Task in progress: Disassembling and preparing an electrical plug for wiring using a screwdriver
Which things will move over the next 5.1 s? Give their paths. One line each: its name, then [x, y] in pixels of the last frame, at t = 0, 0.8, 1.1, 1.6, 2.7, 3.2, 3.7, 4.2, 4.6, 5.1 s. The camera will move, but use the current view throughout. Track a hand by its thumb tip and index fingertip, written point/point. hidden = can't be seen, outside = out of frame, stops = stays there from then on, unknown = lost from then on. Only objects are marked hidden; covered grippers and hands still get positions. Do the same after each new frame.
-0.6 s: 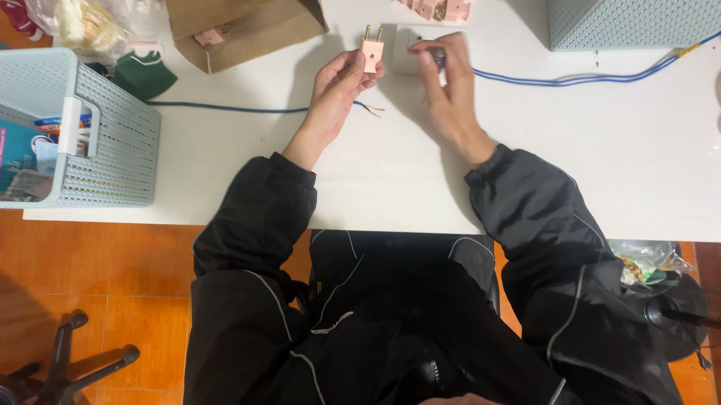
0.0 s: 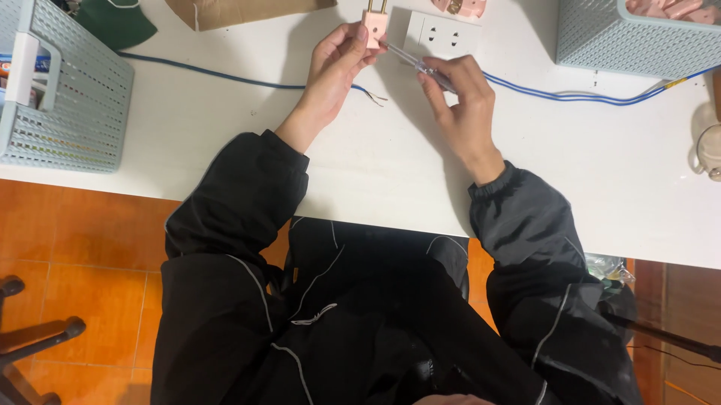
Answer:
pink two-pin plug: [375, 27] [383, 33] [382, 32] [384, 32] [399, 39] stops
clear-handled screwdriver: [421, 66] [422, 60] [422, 64] [431, 55] [428, 63] [428, 66] [427, 63] [428, 69] stops
left hand: [364, 31]/[376, 32] [373, 37]/[379, 42] [372, 35]/[381, 42] [380, 47]/[372, 44] [383, 55]/[384, 48] stops

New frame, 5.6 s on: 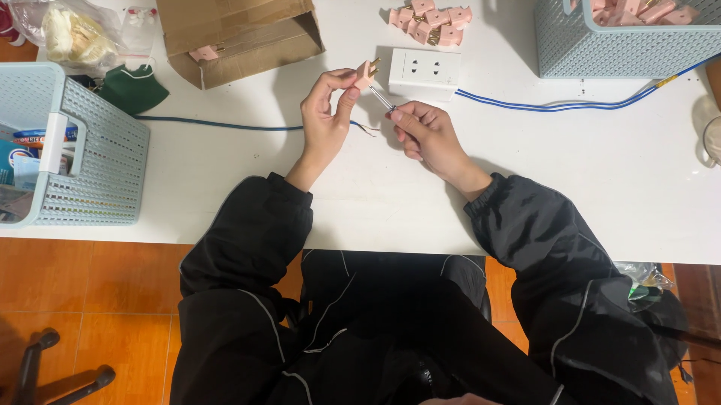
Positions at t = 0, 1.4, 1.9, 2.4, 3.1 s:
pink two-pin plug: [365, 74] [272, 70] hidden hidden hidden
clear-handled screwdriver: [390, 107] hidden hidden [401, 132] [401, 132]
left hand: [353, 87]/[353, 85] [267, 84]/[249, 61] [273, 86]/[254, 68] [269, 90]/[245, 71] [382, 306]/[368, 303]
right hand: [395, 114]/[391, 124] [306, 69]/[284, 79] unknown

